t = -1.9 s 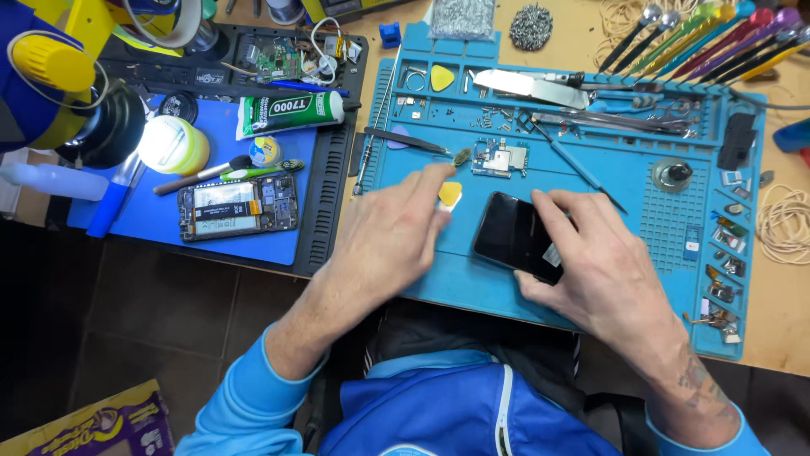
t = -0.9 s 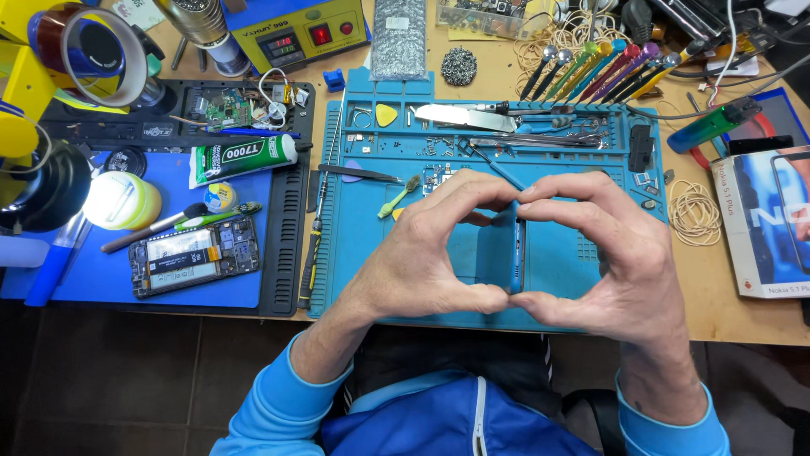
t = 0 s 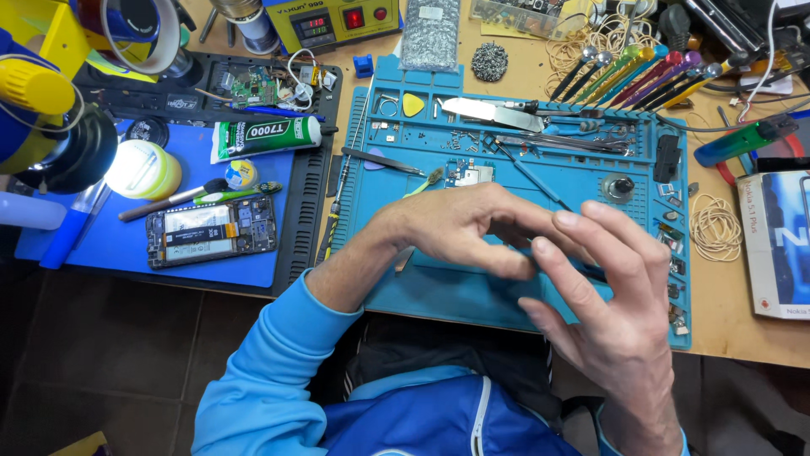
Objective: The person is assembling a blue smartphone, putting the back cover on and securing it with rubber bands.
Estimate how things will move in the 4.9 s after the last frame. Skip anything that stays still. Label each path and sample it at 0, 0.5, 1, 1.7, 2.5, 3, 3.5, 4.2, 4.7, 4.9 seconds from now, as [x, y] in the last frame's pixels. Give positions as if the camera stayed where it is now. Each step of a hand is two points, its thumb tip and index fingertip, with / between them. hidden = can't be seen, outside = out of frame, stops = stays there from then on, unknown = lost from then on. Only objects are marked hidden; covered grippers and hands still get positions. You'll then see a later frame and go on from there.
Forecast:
black smartphone body: [551, 250] [536, 243] [528, 231] [540, 225] [549, 226] [541, 224] stops
blue phone back cover: [555, 228] [565, 219] [529, 208] [547, 203] [553, 203] [543, 201] [547, 202] [552, 199] [545, 202] [541, 201]
yellow plastic pry pick: hidden hidden [445, 208] [480, 203] [501, 194] [498, 205] [495, 195] [510, 196] [478, 211] [468, 216]
left hand: [534, 283]/[588, 260] [421, 216]/[420, 219] [466, 222]/[476, 216] [509, 226]/[502, 219] [497, 219]/[502, 233] [498, 222]/[498, 224] [506, 212]/[498, 219] [498, 214]/[505, 228] [479, 249]/[486, 245] [472, 258]/[480, 250]
right hand: [527, 301]/[539, 250] [554, 252]/[562, 225] [562, 232]/[574, 213] [562, 235]/[577, 219] [576, 211]/[581, 220] [576, 197]/[579, 212] [574, 211]/[582, 214] [574, 210]/[586, 215] [579, 212]/[588, 213] [580, 206]/[589, 204]

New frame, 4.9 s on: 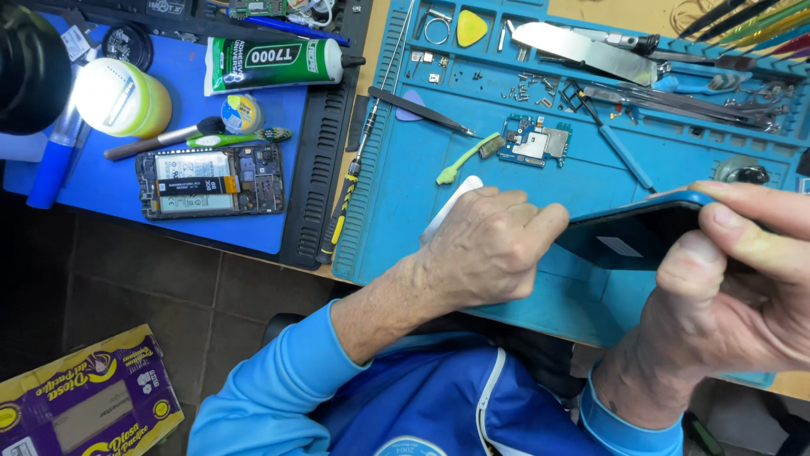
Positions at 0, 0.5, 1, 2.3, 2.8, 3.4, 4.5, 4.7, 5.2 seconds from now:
black smartphone body: [635, 236] [685, 238] [695, 293] [667, 282] [674, 273] [648, 318] [674, 291] [678, 320] [662, 315]
blue phone back cover: [640, 205] [721, 175] [737, 286] [714, 285] [734, 294] [684, 328] [702, 319] [708, 343] [690, 333]
yellow plastic pry pick: [532, 214] [497, 209] [489, 201] stops
left hand: [520, 251]/[533, 246] [497, 220]/[479, 205] [709, 328]/[689, 248] [685, 338]/[717, 315] [717, 333]/[735, 313] [645, 386]/[689, 332] [677, 357]/[704, 301] [681, 366]/[723, 321] [642, 353]/[689, 319]
right hand: [705, 228]/[717, 224] [788, 252]/[752, 192] [805, 401]/[762, 261] [727, 377]/[748, 357] [734, 376]/[743, 349] [627, 388]/[723, 252] [691, 365]/[700, 279] [702, 377]/[701, 299] [652, 387]/[675, 292]

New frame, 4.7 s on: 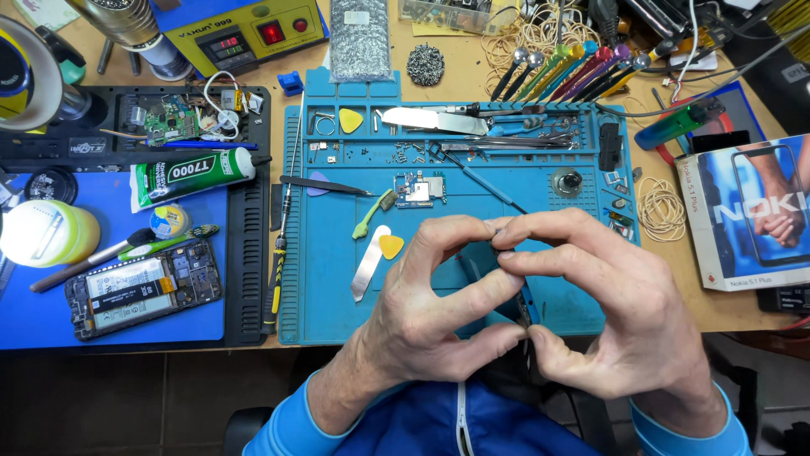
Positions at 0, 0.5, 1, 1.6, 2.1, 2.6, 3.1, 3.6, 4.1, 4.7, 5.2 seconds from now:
black smartphone body: [506, 289] [500, 286] [477, 282] [465, 292] [464, 282] [466, 282] [446, 282] [390, 269] [449, 281] [450, 292] [449, 292]
blue phone back cover: [526, 298] [518, 296] [497, 284] [495, 292] [498, 276] [499, 275] [509, 275] [644, 244] [604, 237] [580, 229] [542, 208]
left hand: [522, 321]/[524, 279] [504, 323]/[509, 285] [487, 326]/[493, 284] [477, 334]/[485, 296] [487, 318]/[486, 274] [495, 323]/[492, 276] [472, 315]/[474, 273] [395, 328]/[346, 269] [446, 325]/[408, 280] [446, 333]/[431, 269] [533, 369]/[557, 373]
right hand: [537, 324]/[508, 269] [509, 343]/[499, 270] [481, 322]/[482, 236] [477, 354]/[466, 255] [473, 336]/[466, 245] [470, 319]/[473, 244] [471, 317]/[474, 260] [589, 296]/[602, 201] [574, 282]/[565, 231] [573, 271]/[576, 233] [568, 236]/[575, 200]

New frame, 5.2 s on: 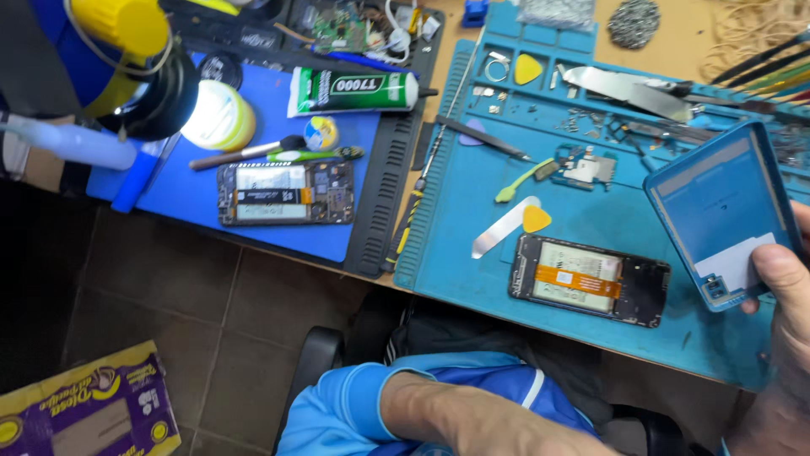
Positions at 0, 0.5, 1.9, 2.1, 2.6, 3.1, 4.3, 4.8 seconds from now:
blue phone back cover: [726, 215] [714, 229] [762, 264] [754, 261] [749, 261] [745, 257] [550, 285] [456, 199]
short light-green toothbrush: [525, 179] [525, 179] [528, 175] [527, 168] [512, 139] [508, 134] stops
right hand: [761, 256]/[775, 217] [743, 273]/[726, 289] [756, 310]/[781, 272] [749, 309]/[780, 273] [748, 305]/[782, 272] [745, 305]/[781, 275] [600, 277]/[598, 232] outside

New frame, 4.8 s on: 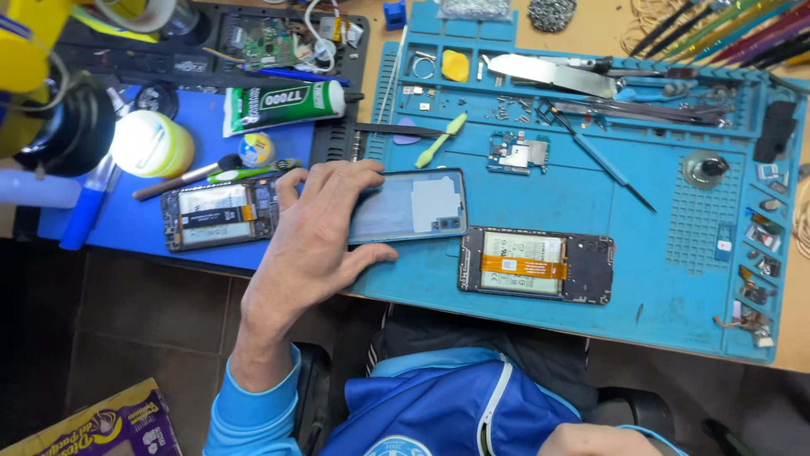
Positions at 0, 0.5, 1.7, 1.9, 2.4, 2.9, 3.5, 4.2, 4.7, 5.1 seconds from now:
black smartphone body: [535, 265] [535, 265] [535, 265] [535, 265] [535, 265] [535, 265] [535, 265] [535, 265] [570, 262] [574, 265]
blue phone back cover: [392, 206] [403, 200] [435, 200] [437, 201] [413, 197] [406, 199] [384, 195] stops
left hand: [405, 261]/[381, 194] [416, 251]/[396, 189] [466, 198]/[460, 195] [464, 197]/[459, 190] [418, 232]/[418, 215] [414, 251]/[407, 195] [460, 158]/[464, 180] [543, 250]/[532, 205] [573, 301]/[558, 252] [579, 314]/[557, 255]

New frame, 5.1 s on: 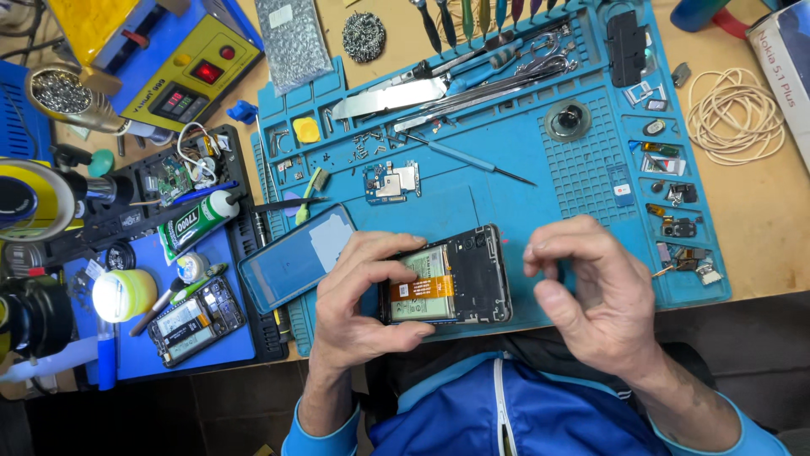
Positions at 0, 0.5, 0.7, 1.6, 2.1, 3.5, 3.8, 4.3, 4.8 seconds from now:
black smartphone body: [443, 279] [476, 278] [483, 282] [508, 258] [494, 252] [497, 256] [484, 256] [479, 262] [472, 276]
left hand: [437, 335]/[411, 281] [462, 322]/[426, 298] [443, 331]/[376, 263] [378, 326]/[409, 308] [394, 285]/[410, 299] [389, 274]/[400, 306] [386, 275]/[401, 289] [391, 286]/[384, 277] [402, 283]/[396, 279]
right hand: [545, 289]/[542, 263] [506, 308]/[515, 265] [534, 290]/[540, 256] [560, 252]/[558, 193] [573, 253]/[552, 199] [587, 250]/[554, 221] [566, 265]/[549, 211] [536, 276]/[549, 239] [542, 289]/[544, 271]

